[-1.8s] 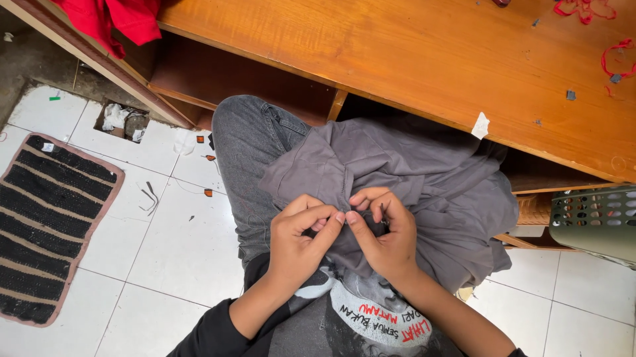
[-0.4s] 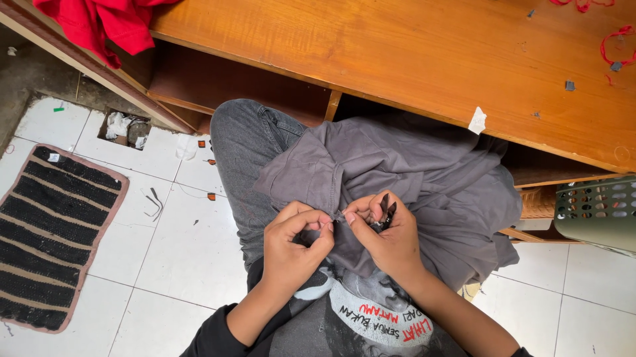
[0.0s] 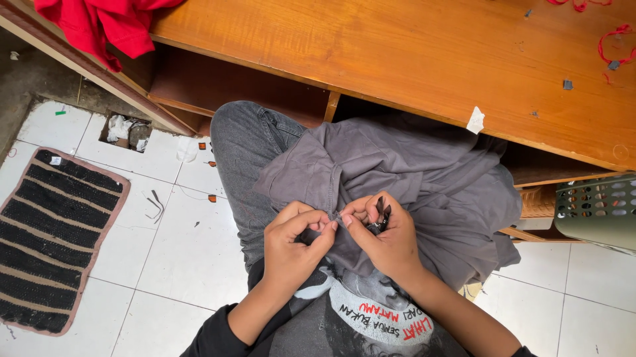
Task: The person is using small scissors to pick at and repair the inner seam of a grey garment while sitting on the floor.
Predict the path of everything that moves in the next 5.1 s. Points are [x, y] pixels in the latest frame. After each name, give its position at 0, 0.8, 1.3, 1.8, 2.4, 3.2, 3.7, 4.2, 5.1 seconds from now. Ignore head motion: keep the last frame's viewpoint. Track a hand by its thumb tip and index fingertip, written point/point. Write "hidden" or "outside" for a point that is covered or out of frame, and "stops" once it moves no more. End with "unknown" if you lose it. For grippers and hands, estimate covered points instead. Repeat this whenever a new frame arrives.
grey garment: [397, 186] [401, 188] [407, 184] [429, 175] [410, 188] [405, 189] [394, 189] stops
small black thread snips: [381, 218] [439, 211] [438, 179] [376, 194] [460, 166] [440, 176] hidden hidden hidden
left hand: [333, 224]/[329, 224] [298, 165]/[290, 167] [308, 171]/[300, 163] [334, 202]/[336, 196] [317, 205]/[319, 199] [318, 208]/[317, 203] stops
right hand: [345, 216]/[372, 224] [401, 220]/[434, 222] [401, 170]/[430, 187] [344, 194]/[377, 197] [420, 159]/[451, 179] [476, 181]/[426, 185] [402, 153]/[424, 191] [392, 157]/[421, 192] [392, 160]/[425, 195]

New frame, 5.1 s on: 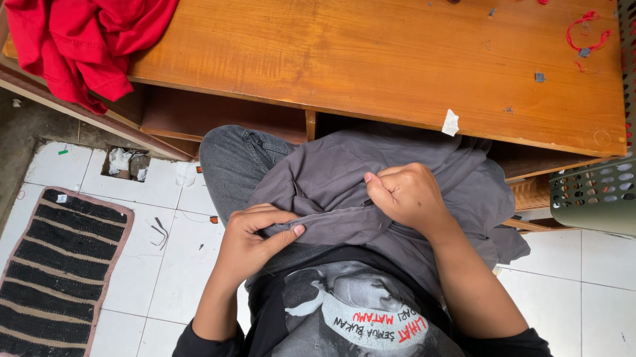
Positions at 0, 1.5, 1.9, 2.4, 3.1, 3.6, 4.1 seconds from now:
grey garment: [370, 201] [379, 201] [379, 201] [384, 199] [385, 199] [390, 204] [376, 202]
small black thread snips: hidden [412, 183] [405, 181] [422, 178] [426, 177] [433, 182] [402, 189]
left hand: [300, 231]/[301, 225] [289, 194]/[290, 194] [307, 210]/[297, 189] [304, 211]/[301, 205] [294, 208]/[304, 218] [325, 239]/[311, 188] [279, 195]/[288, 189]
right hand: [368, 172]/[404, 203] [389, 171]/[379, 167] [381, 172]/[378, 167] [403, 168]/[397, 163] [402, 167]/[398, 166] [410, 171]/[406, 170] [374, 196]/[386, 159]

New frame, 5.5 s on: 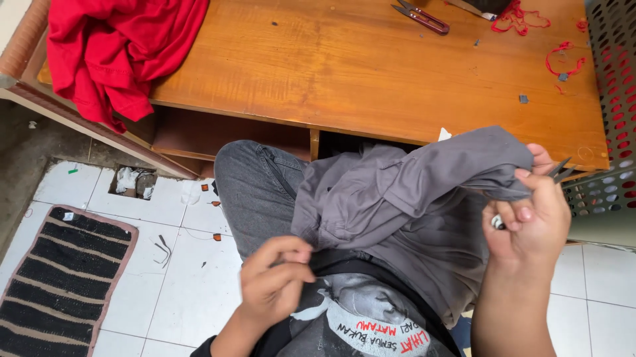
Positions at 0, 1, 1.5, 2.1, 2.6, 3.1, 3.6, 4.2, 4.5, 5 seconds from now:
grey garment: [402, 213] [388, 209] [383, 211] [390, 215] [390, 207] [384, 217] [384, 216] [379, 213] [381, 211] [385, 208]
small black thread snips: [542, 185] [448, 191] [427, 239] [454, 231] [420, 237] [467, 204] [432, 198] [406, 197] [437, 223] [386, 258]
left hand: [301, 270]/[309, 280] [319, 233]/[318, 195] [316, 239]/[302, 193] [346, 256]/[321, 274] [363, 210]/[346, 198] [343, 236]/[340, 238] [342, 251]/[331, 244] [343, 264]/[342, 253] [346, 258]/[338, 248] [348, 259]/[340, 256]
right hand: [526, 175]/[536, 150] [429, 194]/[437, 172] [391, 230]/[393, 223] [424, 216]/[441, 228] [385, 224]/[397, 234] [430, 187]/[436, 194] [406, 193]/[405, 195] [382, 194]/[384, 195] [399, 207]/[399, 197] [359, 251]/[356, 245]

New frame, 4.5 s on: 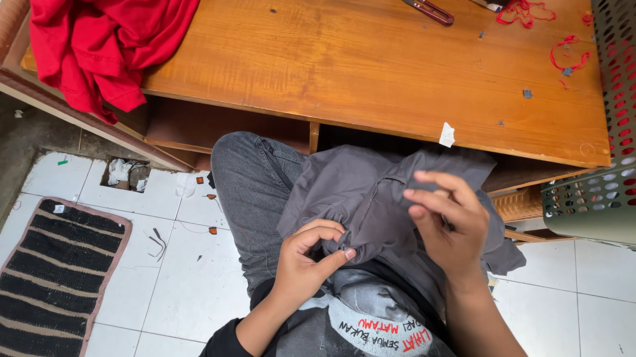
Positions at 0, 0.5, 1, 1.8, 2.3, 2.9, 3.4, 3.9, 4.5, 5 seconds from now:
small black thread snips: [446, 222] [393, 257] [392, 237] [403, 237] [388, 268] hidden hidden hidden hidden hidden
left hand: [350, 255]/[343, 245] [353, 256]/[345, 253] [362, 250]/[352, 239] [347, 249]/[350, 244] [334, 245]/[346, 230] [349, 252]/[356, 256] [356, 257]/[362, 259] [358, 257]/[363, 255] [356, 252]/[363, 250] [359, 252]/[365, 250]
right hand: [407, 205]/[408, 195] [365, 248]/[362, 242] [365, 239]/[367, 243] [386, 239]/[385, 221] [370, 246]/[365, 244] [428, 281]/[392, 243] [378, 233]/[386, 243] [381, 227]/[381, 243] [381, 225]/[373, 232] [380, 223]/[384, 239]

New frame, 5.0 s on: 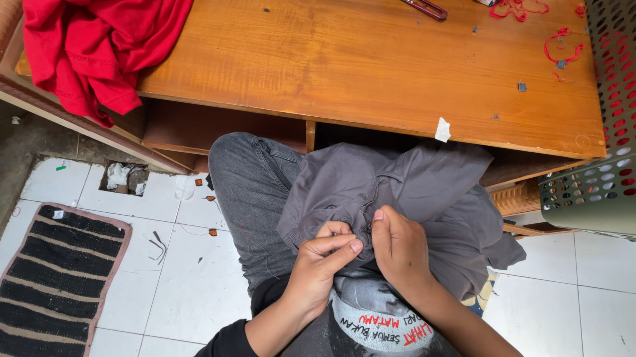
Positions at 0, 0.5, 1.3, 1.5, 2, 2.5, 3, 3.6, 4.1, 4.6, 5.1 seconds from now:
small black thread snips: hidden hidden [417, 217] [475, 211] [398, 239] [394, 235] [490, 213] [392, 240] [415, 226] [395, 232] [411, 225]
left hand: [357, 247]/[364, 245] [359, 248]/[364, 244] [354, 247]/[358, 246] [350, 247]/[354, 242] [349, 244]/[354, 241] [347, 245]/[351, 240] stops
right hand: [378, 217]/[382, 233] [376, 217]/[379, 233] [391, 209]/[389, 215] [541, 192]/[492, 220] [365, 240]/[365, 235] [358, 240]/[358, 228] [502, 189]/[544, 167] [363, 237]/[362, 232] [390, 220]/[389, 221] [363, 238]/[361, 224] [388, 222]/[381, 214]

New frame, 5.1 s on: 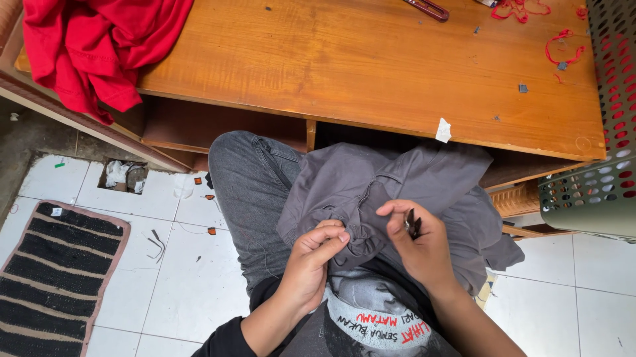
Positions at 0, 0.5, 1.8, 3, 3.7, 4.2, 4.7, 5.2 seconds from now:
small black thread snips: [411, 225] [387, 244] [388, 254] [393, 248] hidden hidden hidden hidden
left hand: [345, 241]/[350, 238] [354, 242]/[353, 217] [354, 247]/[353, 239] [355, 249]/[356, 241] [349, 251]/[353, 247] [352, 252]/[356, 246] [344, 244]/[351, 243] [310, 226]/[323, 232]
right hand: [388, 222]/[381, 214] [359, 241]/[358, 235] [366, 247]/[364, 241] [370, 241]/[365, 245] [369, 249]/[368, 253] [359, 251]/[364, 260] [357, 251]/[356, 257] [374, 241]/[366, 245]

